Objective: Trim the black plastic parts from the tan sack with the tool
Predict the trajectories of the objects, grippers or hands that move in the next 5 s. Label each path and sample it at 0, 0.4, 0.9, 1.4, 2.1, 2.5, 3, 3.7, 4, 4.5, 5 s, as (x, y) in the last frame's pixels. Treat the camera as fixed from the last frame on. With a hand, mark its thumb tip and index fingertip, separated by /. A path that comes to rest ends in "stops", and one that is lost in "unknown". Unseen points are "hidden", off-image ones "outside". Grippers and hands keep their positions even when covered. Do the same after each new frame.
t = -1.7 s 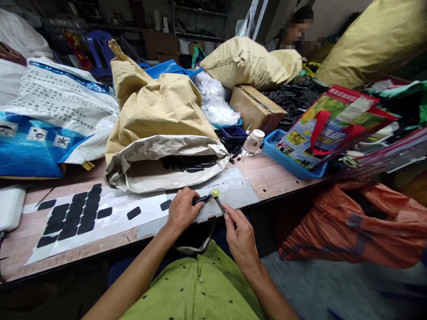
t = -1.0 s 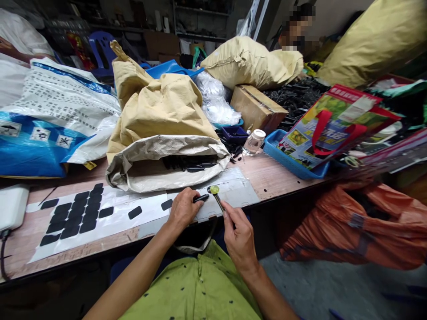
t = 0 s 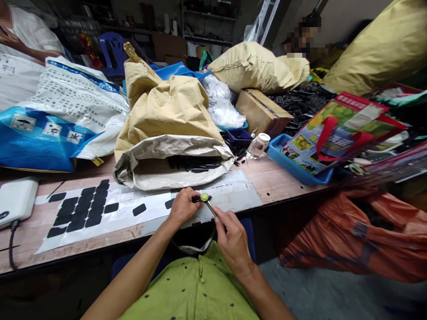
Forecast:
small mallet with yellow head: (212, 210) (217, 207) (244, 187) (242, 183) (242, 181) (242, 180) (242, 180) (242, 181) (247, 183) (211, 202) (210, 203)
left hand: (201, 202)/(203, 199) (201, 202)/(203, 199) (202, 197)/(204, 198) (200, 192)/(198, 202) (188, 237)/(191, 232) (195, 191)/(198, 193) (174, 166)/(169, 170) (199, 201)/(199, 194) (200, 200)/(198, 195) stops
right hand: (220, 218)/(213, 207) (225, 216)/(218, 205) (251, 194)/(246, 186) (246, 188)/(244, 180) (242, 183)/(245, 182) (242, 183)/(246, 182) (243, 183)/(245, 183) (243, 184)/(245, 182) (250, 188)/(248, 186) (218, 205)/(211, 195) (217, 208)/(209, 197)

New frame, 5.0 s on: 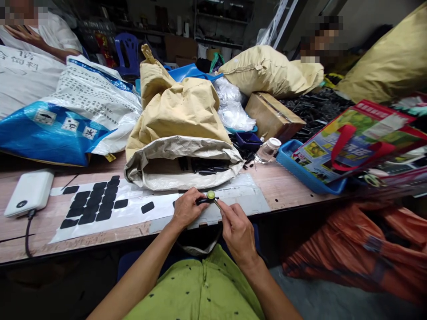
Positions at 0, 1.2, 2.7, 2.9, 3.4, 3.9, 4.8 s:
small mallet with yellow head: (218, 206) (255, 184) (255, 184) (255, 184) (254, 184) (255, 184) (215, 206)
left hand: (207, 203)/(207, 200) (206, 198)/(206, 202) (187, 168)/(182, 172) (184, 168)/(183, 169) (186, 171)/(180, 173) (207, 202)/(205, 198) (205, 203)/(203, 201)
right hand: (225, 212)/(217, 200) (257, 188)/(257, 181) (258, 188)/(258, 181) (258, 188)/(258, 182) (258, 188)/(258, 182) (257, 188)/(257, 182) (221, 212)/(213, 200)

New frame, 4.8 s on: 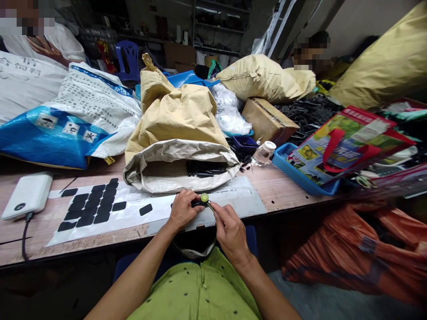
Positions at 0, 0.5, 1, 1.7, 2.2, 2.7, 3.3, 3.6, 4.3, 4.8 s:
small mallet with yellow head: (212, 208) (222, 206) (252, 186) (251, 186) (252, 186) (252, 185) (252, 185) (253, 185) (216, 206) (215, 207)
black plastic part: (197, 203) (202, 204) (202, 200) (209, 244) hidden hidden hidden hidden hidden hidden
left hand: (202, 205)/(201, 203) (202, 206)/(202, 203) (202, 200)/(202, 203) (208, 244)/(208, 243) (210, 234)/(212, 237) (190, 167)/(186, 168) (206, 203)/(207, 199) (203, 203)/(201, 198) stops
right hand: (219, 213)/(211, 202) (228, 210)/(222, 200) (254, 191)/(253, 185) (254, 189)/(255, 184) (254, 190)/(255, 184) (255, 190)/(255, 184) (254, 189)/(254, 184) (255, 190)/(255, 184) (220, 210)/(213, 199) (223, 210)/(216, 200)

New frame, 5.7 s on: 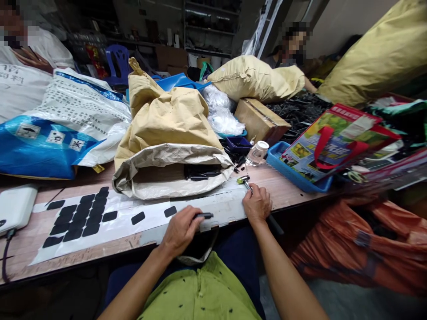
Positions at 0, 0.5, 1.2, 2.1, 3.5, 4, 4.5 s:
left hand: (202, 219)/(204, 218) (198, 253)/(198, 247) (188, 173)/(183, 175) (198, 207)/(199, 203) (199, 206)/(199, 203) (201, 211)/(202, 209) (197, 259)/(201, 250)

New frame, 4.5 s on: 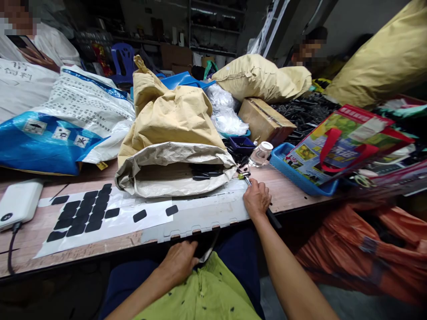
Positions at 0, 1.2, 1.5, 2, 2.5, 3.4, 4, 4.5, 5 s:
small mallet with yellow head: (248, 182) (249, 182) (249, 182) (250, 182) (214, 208) (249, 193) (249, 186) stops
black plastic part: hidden (200, 200) (197, 206) (196, 204) (195, 205) (196, 206) (208, 226) hidden hidden
left hand: (197, 258)/(202, 250) (204, 203)/(204, 198) (197, 208)/(199, 204) (197, 208)/(197, 203) (197, 208)/(196, 204) (197, 208)/(195, 205) (206, 231)/(208, 226) (195, 250)/(200, 246) (196, 177)/(199, 172)
right hand: (251, 186)/(251, 180) (251, 186)/(251, 180) (251, 186)/(251, 180) (253, 186)/(252, 180) (220, 211)/(214, 201) (250, 196)/(248, 188) (252, 191)/(251, 184) stops

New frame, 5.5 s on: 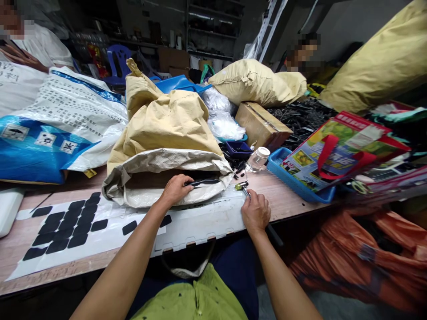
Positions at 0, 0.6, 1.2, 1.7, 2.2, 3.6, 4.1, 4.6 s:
small mallet with yellow head: (246, 193) (246, 193) (247, 193) (245, 199) (226, 213) (206, 223) (216, 222) (210, 226)
black plastic part: (194, 183) (201, 204) (198, 214) (196, 213) (197, 213) (189, 218) stops
left hand: (191, 186)/(194, 183) (199, 207)/(201, 199) (196, 217)/(196, 208) (195, 216)/(195, 211) (196, 217)/(195, 212) (190, 221)/(192, 215) stops
right hand: (249, 198)/(248, 191) (248, 198)/(248, 191) (248, 198)/(248, 191) (246, 203)/(244, 196) (227, 216)/(225, 209) (212, 227)/(205, 217) (220, 226)/(215, 216) (214, 232)/(207, 221)

